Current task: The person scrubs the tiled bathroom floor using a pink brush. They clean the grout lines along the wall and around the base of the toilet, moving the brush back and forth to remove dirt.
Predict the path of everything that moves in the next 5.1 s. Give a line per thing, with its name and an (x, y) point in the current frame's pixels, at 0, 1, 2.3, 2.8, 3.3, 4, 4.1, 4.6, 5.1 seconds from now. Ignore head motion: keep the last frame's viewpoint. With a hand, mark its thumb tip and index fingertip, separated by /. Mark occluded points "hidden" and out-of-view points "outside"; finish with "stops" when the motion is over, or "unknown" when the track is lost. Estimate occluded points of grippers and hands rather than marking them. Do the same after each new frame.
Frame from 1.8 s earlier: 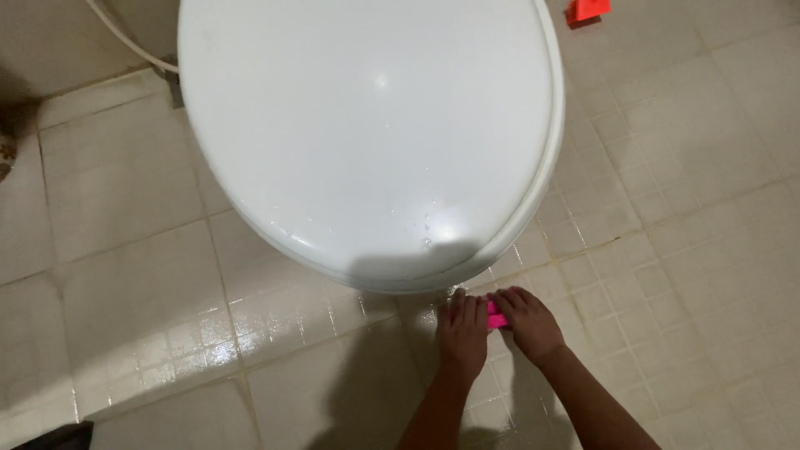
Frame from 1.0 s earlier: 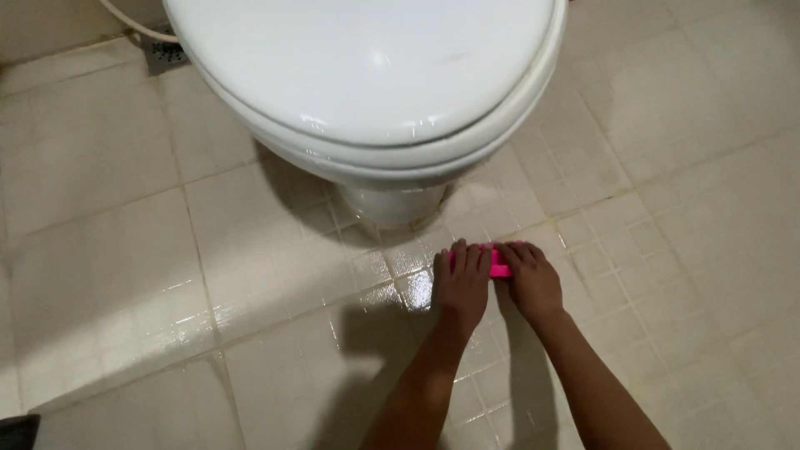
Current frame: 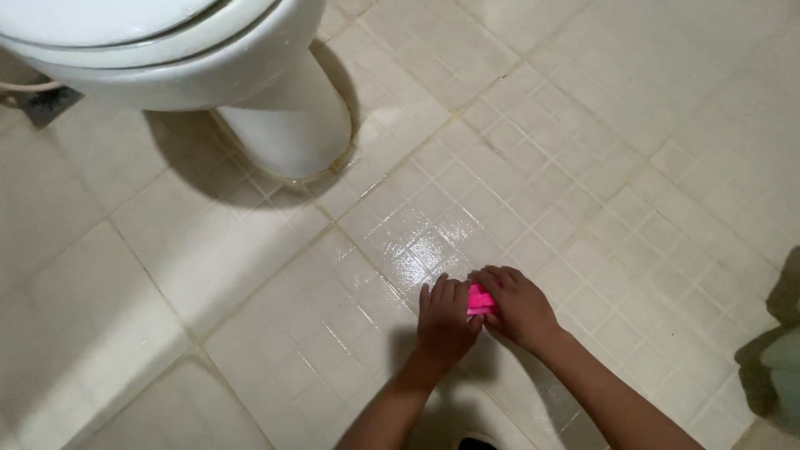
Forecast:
pink scrub brush: (478, 299) (540, 248) (527, 261) (532, 248) (543, 275) (538, 274) (538, 262) (540, 268) (532, 287)
left hand: (481, 314)/(467, 281) (540, 266)/(532, 225) (528, 278)/(516, 240) (535, 266)/(524, 227) (542, 291)/(535, 252) (539, 289)/(530, 250) (538, 283)/(529, 243) (538, 285)/(533, 245) (532, 302)/(527, 262)
right hand: (487, 317)/(474, 272) (543, 261)/(543, 223) (531, 281)/(532, 237) (534, 268)/(538, 226) (542, 292)/(545, 250) (537, 290)/(541, 249) (540, 285)/(546, 242) (538, 286)/(542, 244) (536, 307)/(538, 266)

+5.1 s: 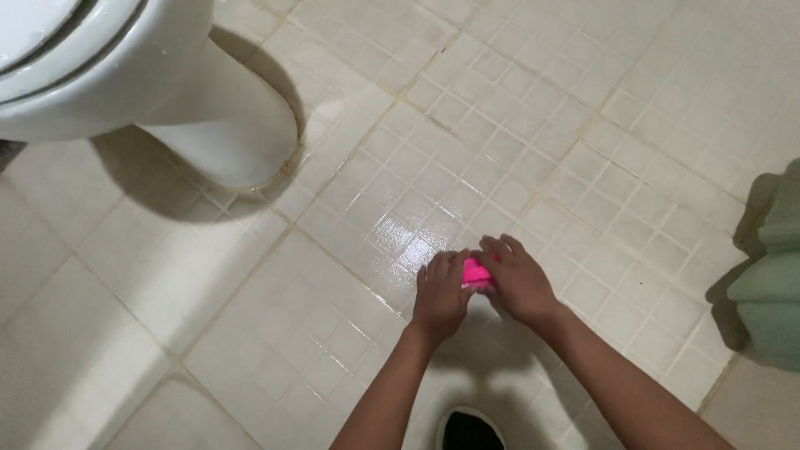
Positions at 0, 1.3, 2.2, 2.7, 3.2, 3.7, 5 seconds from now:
pink scrub brush: (474, 271) (470, 257) (467, 261) (471, 257) (472, 253) (475, 257) (474, 269)
left hand: (475, 287)/(465, 248) (472, 275)/(460, 239) (468, 278)/(458, 241) (472, 274)/(462, 237) (474, 271)/(463, 234) (477, 274)/(466, 238) (468, 292)/(466, 247)
right hand: (481, 291)/(477, 250) (476, 278)/(471, 239) (476, 280)/(470, 240) (479, 276)/(474, 239) (480, 273)/(477, 234) (484, 276)/(478, 241) (496, 281)/(478, 251)

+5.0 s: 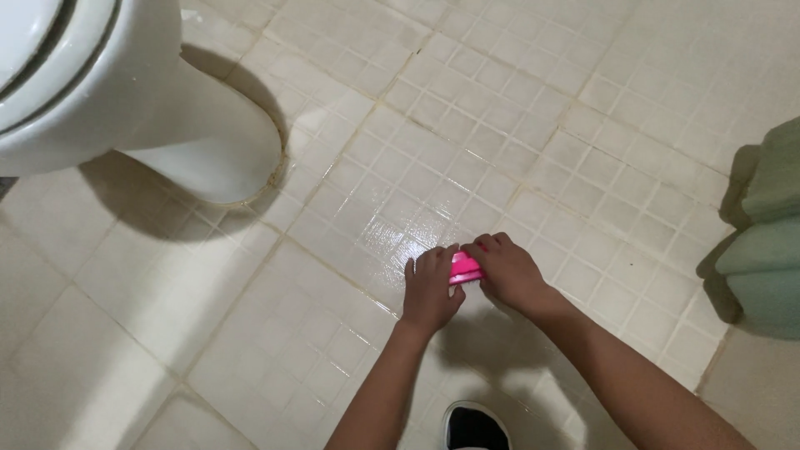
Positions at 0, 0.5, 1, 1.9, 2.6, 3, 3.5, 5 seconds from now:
pink scrub brush: (464, 266) (469, 270) (469, 270) (463, 275) (462, 272) (463, 273) (467, 257) (315, 308)
left hand: (460, 290)/(454, 245) (461, 289)/(457, 248) (463, 290)/(457, 248) (457, 295)/(452, 254) (463, 289)/(452, 253) (463, 291)/(453, 255) (465, 274)/(455, 239) (246, 316)/(244, 275)
right hand: (487, 277)/(467, 249) (490, 276)/(469, 250) (480, 280)/(469, 250) (482, 284)/(465, 255) (474, 285)/(464, 255) (475, 283)/(465, 255) (473, 271)/(470, 240) (331, 311)/(315, 287)

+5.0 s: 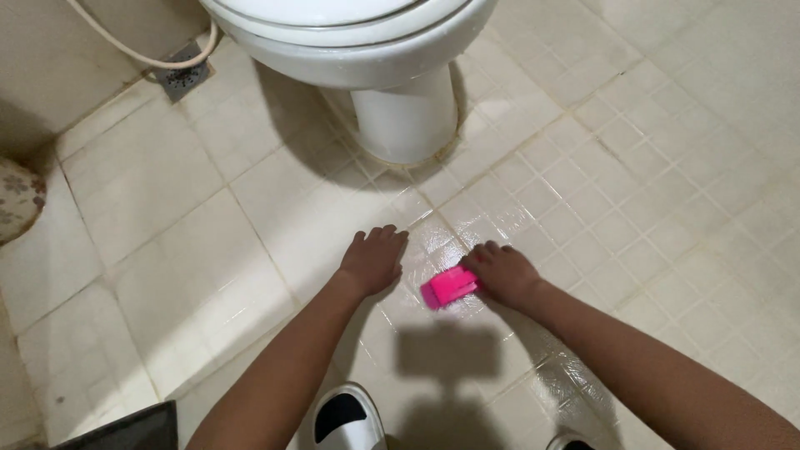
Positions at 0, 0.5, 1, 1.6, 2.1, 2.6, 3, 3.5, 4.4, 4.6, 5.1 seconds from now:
pink scrub brush: (459, 283) (477, 271) (529, 254) (521, 252) (525, 261) (526, 267) (524, 255) (520, 260) (524, 261) (522, 273) (526, 266)
left hand: (398, 271)/(403, 233) (415, 259)/(426, 225) (461, 274)/(476, 229) (512, 266)/(515, 225) (510, 272)/(521, 239) (515, 281)/(522, 246) (512, 268)/(518, 235) (509, 272)/(516, 239) (514, 278)/(514, 246) (511, 288)/(511, 257) (512, 281)/(516, 254)
right hand: (475, 289)/(462, 262) (493, 289)/(490, 256) (537, 277)/(547, 244) (530, 266)/(533, 230) (535, 273)/(534, 236) (542, 282)/(539, 253) (541, 273)/(537, 243) (537, 274)/(531, 245) (539, 276)/(531, 244) (537, 288)/(534, 253) (539, 281)/(535, 250)

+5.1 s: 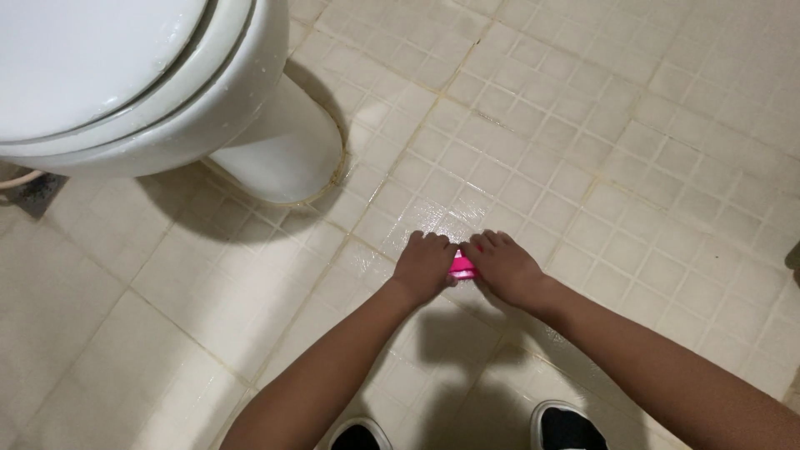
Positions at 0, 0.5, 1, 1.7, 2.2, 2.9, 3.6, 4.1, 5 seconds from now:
pink scrub brush: (461, 264) (463, 261) (462, 269) (463, 281) (462, 274) (461, 288) (460, 269) (460, 292) (460, 279)
left hand: (453, 282)/(449, 254) (455, 279)/(452, 253) (455, 287)/(455, 255) (450, 292)/(454, 266) (447, 282)/(450, 260) (450, 304)/(452, 270) (449, 288)/(453, 255) (446, 305)/(452, 263) (451, 299)/(453, 260)
right hand: (477, 275)/(465, 245) (478, 273)/(467, 243) (475, 279)/(468, 253) (477, 292)/(470, 264) (474, 287)/(466, 258) (471, 303)/(464, 270) (473, 282)/(464, 249) (480, 319)/(465, 275) (478, 295)/(461, 260)

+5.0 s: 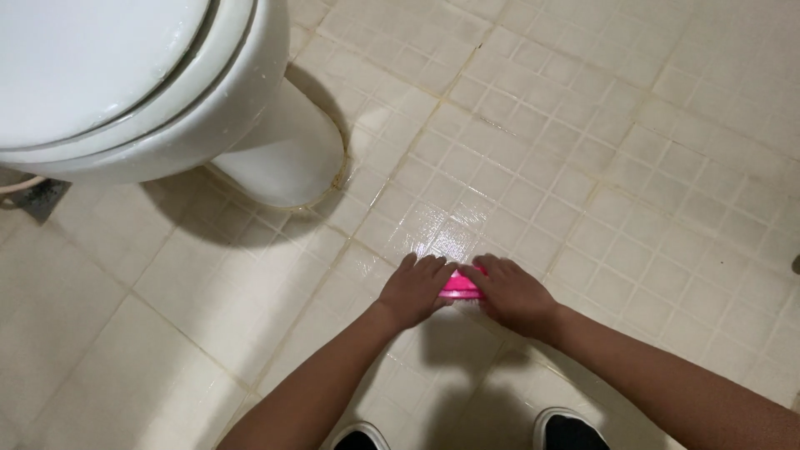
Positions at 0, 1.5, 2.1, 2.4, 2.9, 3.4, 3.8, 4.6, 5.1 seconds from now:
pink scrub brush: (460, 284) (461, 261) (463, 275) (461, 232) (463, 257) (468, 286) (459, 232) (460, 244) (465, 235)
left hand: (451, 303)/(453, 264) (449, 283)/(440, 245) (450, 298)/(446, 257) (444, 249)/(441, 211) (452, 280)/(451, 242) (453, 307)/(454, 268) (445, 250)/(441, 215) (436, 238)/(449, 213) (441, 236)/(452, 206)
right hand: (478, 300)/(461, 264) (485, 279)/(471, 248) (485, 288)/(475, 259) (479, 246)/(473, 215) (485, 268)/(472, 239) (494, 302)/(479, 272) (479, 246)/(471, 215) (474, 270)/(457, 228) (480, 256)/(463, 219)

